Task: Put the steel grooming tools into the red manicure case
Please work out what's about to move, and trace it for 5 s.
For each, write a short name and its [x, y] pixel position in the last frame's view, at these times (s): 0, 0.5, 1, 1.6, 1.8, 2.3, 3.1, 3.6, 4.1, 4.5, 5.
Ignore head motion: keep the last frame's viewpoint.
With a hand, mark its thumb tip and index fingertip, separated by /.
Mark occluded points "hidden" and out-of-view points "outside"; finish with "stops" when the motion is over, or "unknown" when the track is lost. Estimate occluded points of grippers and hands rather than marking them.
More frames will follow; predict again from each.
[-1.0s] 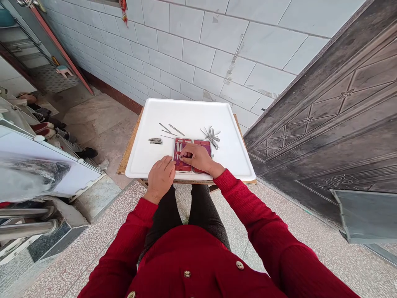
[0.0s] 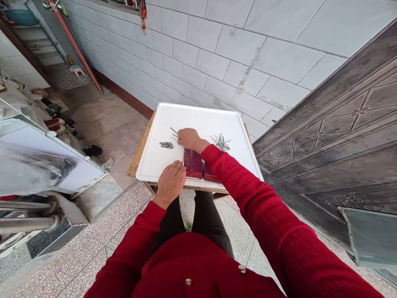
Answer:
slim steel manicure pick: [176, 139] [191, 140] [193, 145] [192, 150] [192, 151] [191, 152] hidden hidden hidden hidden hidden
short steel manicure tool: [174, 131] [174, 131] [174, 131] [174, 131] [174, 131] [174, 131] [174, 131] [175, 131] [188, 135] [195, 142] [194, 149]
right hand: [181, 141]/[179, 141] [191, 142]/[189, 134] [194, 147]/[190, 140] [194, 147]/[191, 146] [195, 146]/[192, 149] [194, 145]/[191, 147] [174, 134]/[176, 130] [175, 136]/[178, 132] [188, 141]/[190, 139] [194, 145]/[192, 137] [196, 144]/[192, 143]

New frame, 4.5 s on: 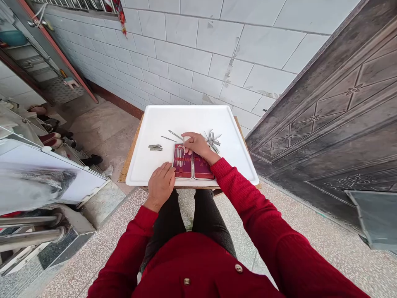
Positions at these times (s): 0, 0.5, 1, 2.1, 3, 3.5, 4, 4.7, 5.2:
short steel manicure tool: [184, 142] [184, 149] [183, 151] hidden hidden hidden hidden hidden hidden
thin steel manicure rod: [169, 139] [169, 139] [169, 139] [167, 139] [184, 140] [186, 143] [185, 148] [186, 152] [186, 153]
right hand: [182, 146]/[180, 137] [185, 144]/[181, 143] [187, 145]/[181, 146] [172, 139]/[171, 139] [184, 143]/[184, 136] [188, 148]/[183, 136] [187, 146]/[184, 139] [189, 145]/[183, 146] [189, 147]/[184, 148]

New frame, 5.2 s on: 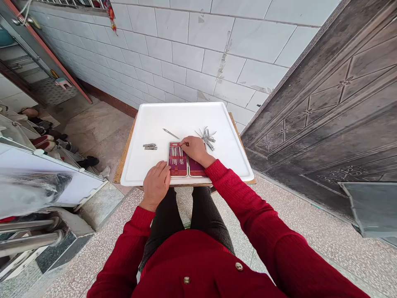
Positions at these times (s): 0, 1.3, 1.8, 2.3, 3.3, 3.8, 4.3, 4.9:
flat steel nail file: [171, 133] hidden [174, 129] [185, 136] [184, 139] [184, 141] stops

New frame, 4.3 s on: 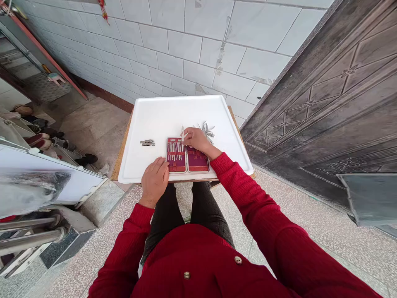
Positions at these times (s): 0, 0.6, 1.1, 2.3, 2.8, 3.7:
flat steel nail file: [182, 137] [181, 139] [183, 144] [183, 148] [183, 148] hidden
right hand: [181, 144]/[181, 138] [182, 140]/[178, 128] [183, 135]/[181, 131] [186, 138]/[180, 140] [185, 139]/[180, 140] [156, 141]/[155, 146]

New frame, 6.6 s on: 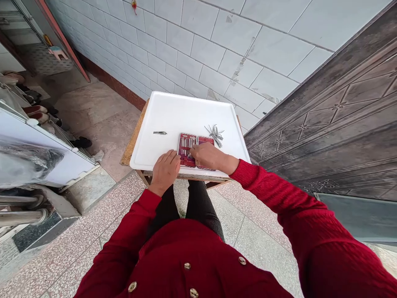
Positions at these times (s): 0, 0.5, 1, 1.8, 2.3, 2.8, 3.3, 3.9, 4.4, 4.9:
steel nail clipper: [190, 157] [188, 163] stops
steel nail clipper: [160, 132] [160, 132] [160, 132] [160, 132] [158, 133] [163, 132] [192, 152] [187, 158] [184, 158] [189, 154]
right hand: [196, 158]/[194, 157] [195, 164]/[193, 163] [188, 163]/[188, 163] [165, 135]/[166, 135] [162, 133]/[160, 134] [165, 136]/[165, 133] [198, 158]/[197, 156] [193, 160]/[192, 159] [185, 157]/[183, 161] [183, 157]/[181, 157]

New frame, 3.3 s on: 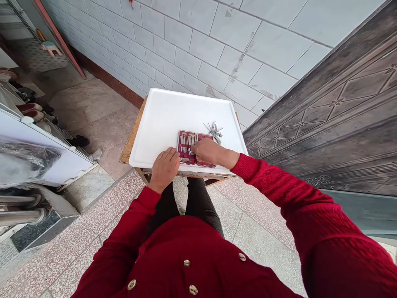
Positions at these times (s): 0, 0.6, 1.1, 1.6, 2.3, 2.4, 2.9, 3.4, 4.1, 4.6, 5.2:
steel nail clipper: [191, 149] [187, 155] [184, 156] [189, 151] [199, 153] [199, 153] [199, 153] [199, 153] [196, 155] [184, 156] [194, 153]
left hand: [177, 159]/[182, 154] [178, 159]/[181, 153] [178, 159]/[182, 153] [176, 157]/[180, 150] [178, 154]/[178, 151] [176, 153]/[177, 150] [173, 152]/[174, 150] [142, 139]/[137, 134] [137, 140]/[135, 140] [168, 137]/[169, 133] [149, 129]/[146, 122]
right hand: [197, 155]/[196, 154] [193, 157]/[191, 157] [184, 155]/[182, 158] [182, 154]/[180, 155] [213, 152]/[212, 151] [212, 152]/[211, 151] [209, 150]/[207, 146] [213, 151]/[211, 144] [249, 162]/[245, 153] stops

